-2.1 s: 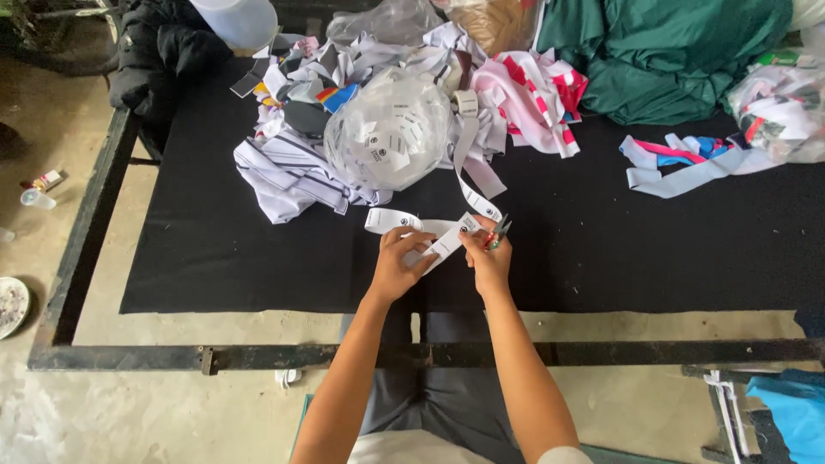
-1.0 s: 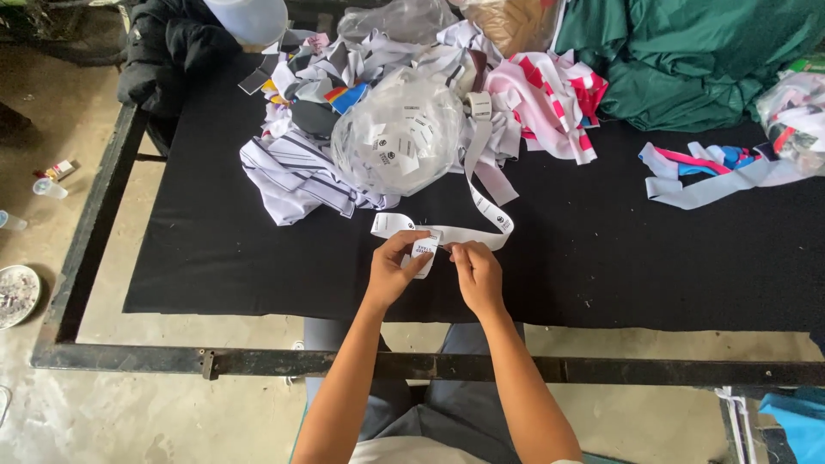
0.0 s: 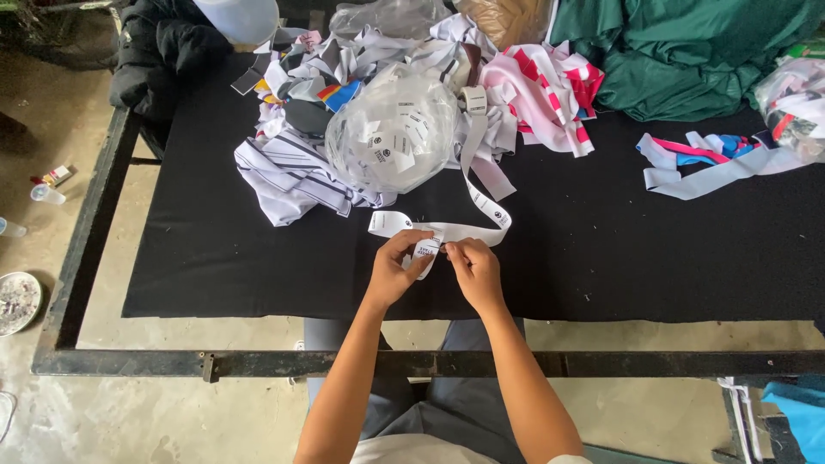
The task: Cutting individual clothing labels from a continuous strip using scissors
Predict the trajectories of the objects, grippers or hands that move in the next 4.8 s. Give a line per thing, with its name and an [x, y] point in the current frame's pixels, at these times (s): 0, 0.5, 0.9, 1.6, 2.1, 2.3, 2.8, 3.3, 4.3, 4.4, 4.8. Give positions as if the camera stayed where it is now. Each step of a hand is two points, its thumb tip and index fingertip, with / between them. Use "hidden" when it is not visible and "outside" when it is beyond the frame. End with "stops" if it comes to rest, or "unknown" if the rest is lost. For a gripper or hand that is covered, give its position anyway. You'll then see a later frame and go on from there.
small thread snips: [446, 249] [445, 249] [445, 250] [444, 249] [445, 249] [444, 248] [445, 249] [445, 250] [447, 245] [453, 245] [466, 263]
right hand: [448, 244]/[445, 255] [447, 245]/[444, 254] [447, 245]/[444, 255] [445, 245]/[443, 255] [445, 246]/[444, 256] [446, 246]/[445, 255] [445, 246]/[444, 254] [445, 246]/[445, 255] [452, 240]/[446, 252] [455, 240]/[447, 248] [470, 247]/[449, 228]

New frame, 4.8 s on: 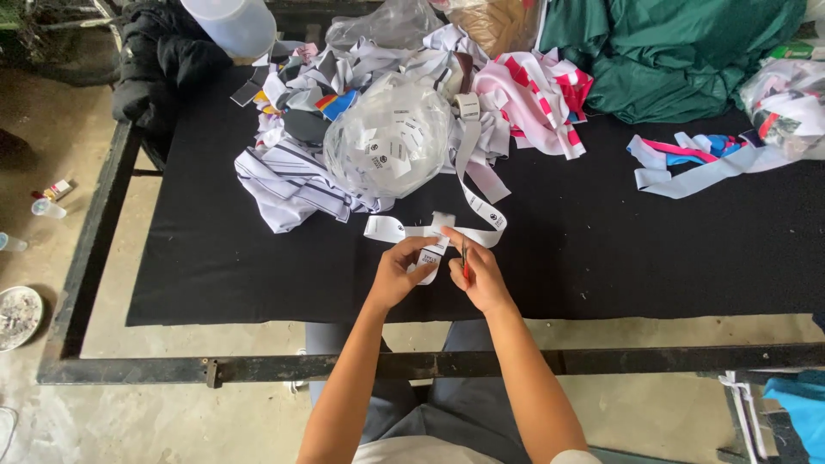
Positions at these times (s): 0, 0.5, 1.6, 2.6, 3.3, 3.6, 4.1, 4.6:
small thread snips: [465, 264] [432, 194] [453, 261] [534, 249] [577, 266] [579, 266] [514, 259] [467, 258]
long white printed label strip: [462, 235] [437, 237] [457, 237] [447, 239] [444, 248] [438, 253] [430, 241] [447, 282]
cut white label piece: [442, 223] [404, 157] [397, 157] stops
left hand: [434, 267]/[434, 241] [427, 255]/[420, 236] [429, 257]/[418, 229] [393, 236]/[386, 245] [329, 229]/[333, 238] [352, 230]/[333, 229] [389, 243]/[387, 234] [450, 304]/[460, 279]
right hand: [470, 248]/[448, 231] [428, 160]/[416, 144] [431, 264]/[436, 238] [498, 237]/[507, 234] [552, 243]/[561, 248] [555, 246]/[564, 249] [501, 238]/[510, 231] [456, 249]/[460, 234]

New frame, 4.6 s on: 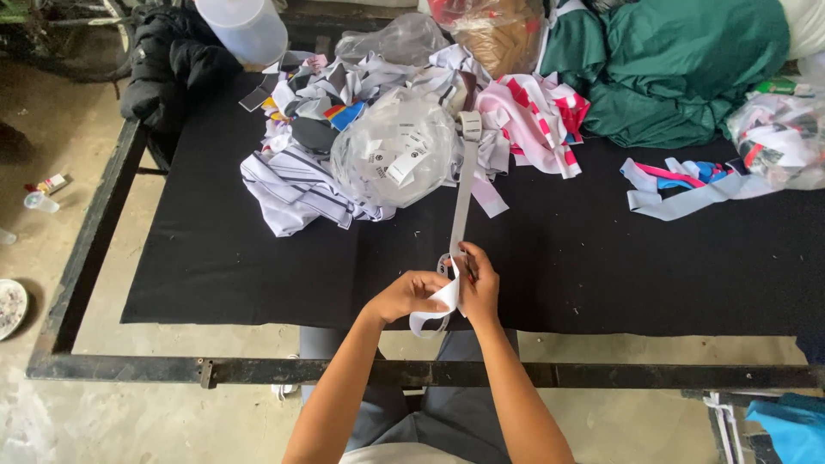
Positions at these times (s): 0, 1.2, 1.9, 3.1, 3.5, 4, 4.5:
small thread snips: [465, 268] [490, 258] [477, 255] [469, 256] [447, 269] [559, 249] [588, 257]
long white printed label strip: [446, 291] [443, 271] [452, 273] [439, 256] [436, 263] [471, 248] [464, 242]
left hand: [448, 312]/[459, 288] [419, 259]/[441, 259] [450, 305]/[440, 244] [434, 265]/[432, 242] [427, 262]/[429, 237] [424, 267]/[413, 233] [339, 240]/[341, 233]
right hand: [455, 259]/[459, 245] [470, 245]/[467, 228] [475, 247]/[468, 241] [457, 252]/[465, 228] [433, 269]/[436, 241] [531, 240]/[542, 217] [567, 240]/[582, 224]

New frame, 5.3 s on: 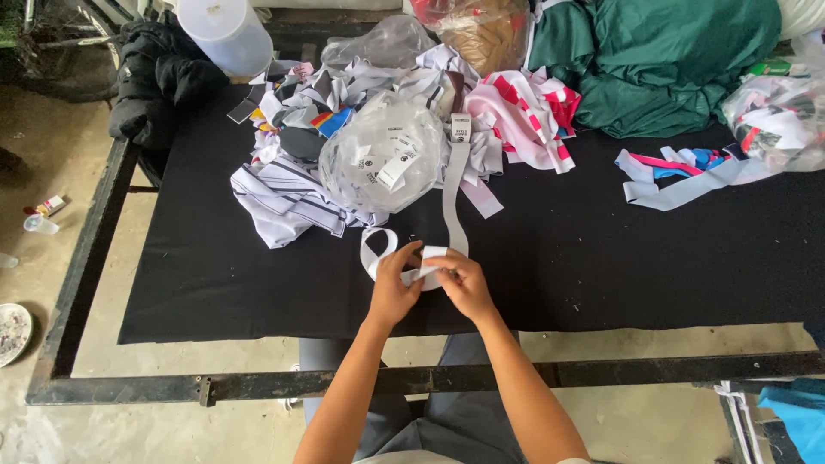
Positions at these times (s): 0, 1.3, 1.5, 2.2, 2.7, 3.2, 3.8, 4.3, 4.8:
small thread snips: [452, 275] [504, 254] [511, 248] [528, 253] [424, 287] [557, 255] [512, 246] [443, 276] [516, 255]
long white printed label strip: [432, 262] [457, 278] [455, 283] [451, 265] [418, 246] [454, 252] [449, 253] [461, 248] [455, 252]
left hand: [422, 279]/[422, 244] [433, 287]/[437, 259] [426, 280]/[427, 260] [422, 281]/[425, 268] [407, 264]/[400, 235] [386, 260]/[377, 234] [363, 246]/[355, 230] [401, 254]/[391, 231] [425, 279]/[419, 245]
right hand: [436, 270]/[421, 258] [501, 232]/[469, 230] [491, 238]/[472, 234] [519, 240]/[522, 225] [412, 283]/[403, 254] [544, 232]/[534, 218] [499, 239]/[526, 218] [423, 289]/[412, 259] [500, 239]/[500, 216]

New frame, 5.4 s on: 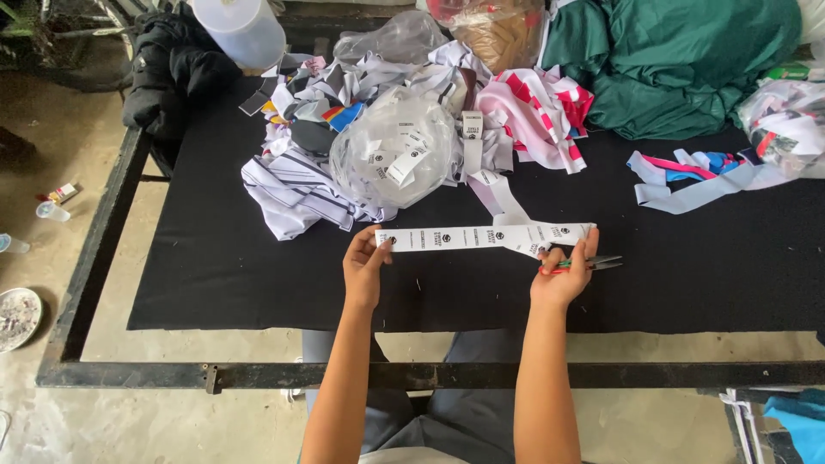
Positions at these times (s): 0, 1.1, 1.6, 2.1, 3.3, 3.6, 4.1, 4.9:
small thread snips: [586, 264] [460, 263] [463, 251] [446, 252] [440, 258] [442, 254] [438, 256] [445, 271]
long white printed label strip: [482, 237] [453, 241] [449, 208] stops
left hand: [389, 243]/[381, 227] [385, 237]/[385, 231] [401, 245]/[403, 242] [425, 258]/[429, 260] [427, 259]/[431, 262] [426, 258]/[431, 262] stops
right hand: [585, 242]/[598, 228] [450, 257]/[448, 247] [451, 255]/[462, 236] [450, 255]/[444, 250] [442, 256]/[435, 257] [447, 254]/[440, 253] [441, 257]/[434, 254] [420, 279]/[422, 259]

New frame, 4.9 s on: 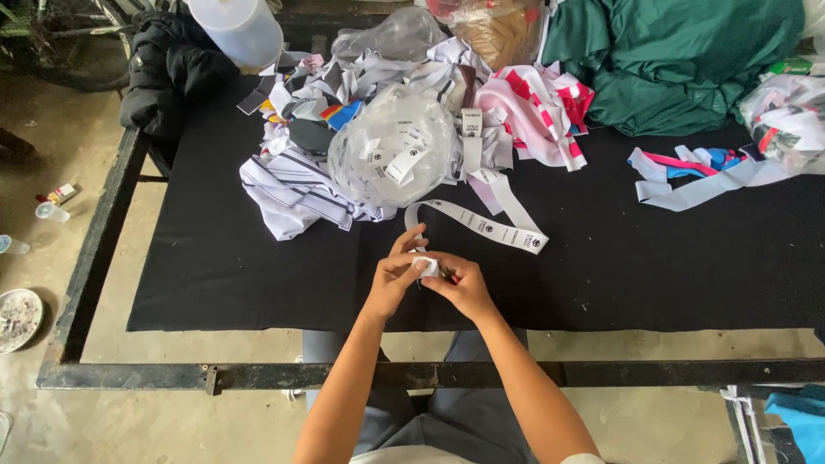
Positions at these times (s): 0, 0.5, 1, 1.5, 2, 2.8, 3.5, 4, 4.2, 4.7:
small thread snips: [445, 272] [440, 280] [465, 259] [483, 248] [466, 263] [450, 243] [448, 258] stops
left hand: [425, 261]/[434, 257] [382, 241]/[387, 237] [380, 238]/[385, 234] [376, 244]/[410, 252] [428, 307]/[451, 299] [402, 247]/[380, 233] [427, 268]/[425, 248] [433, 274]/[434, 251] stops
right hand: [419, 280]/[422, 259] [418, 285]/[425, 282] [444, 262]/[446, 261] [458, 260]/[460, 256] [454, 277]/[448, 271] [461, 249]/[453, 241] [454, 249]/[453, 261] [450, 250]/[454, 267] stops

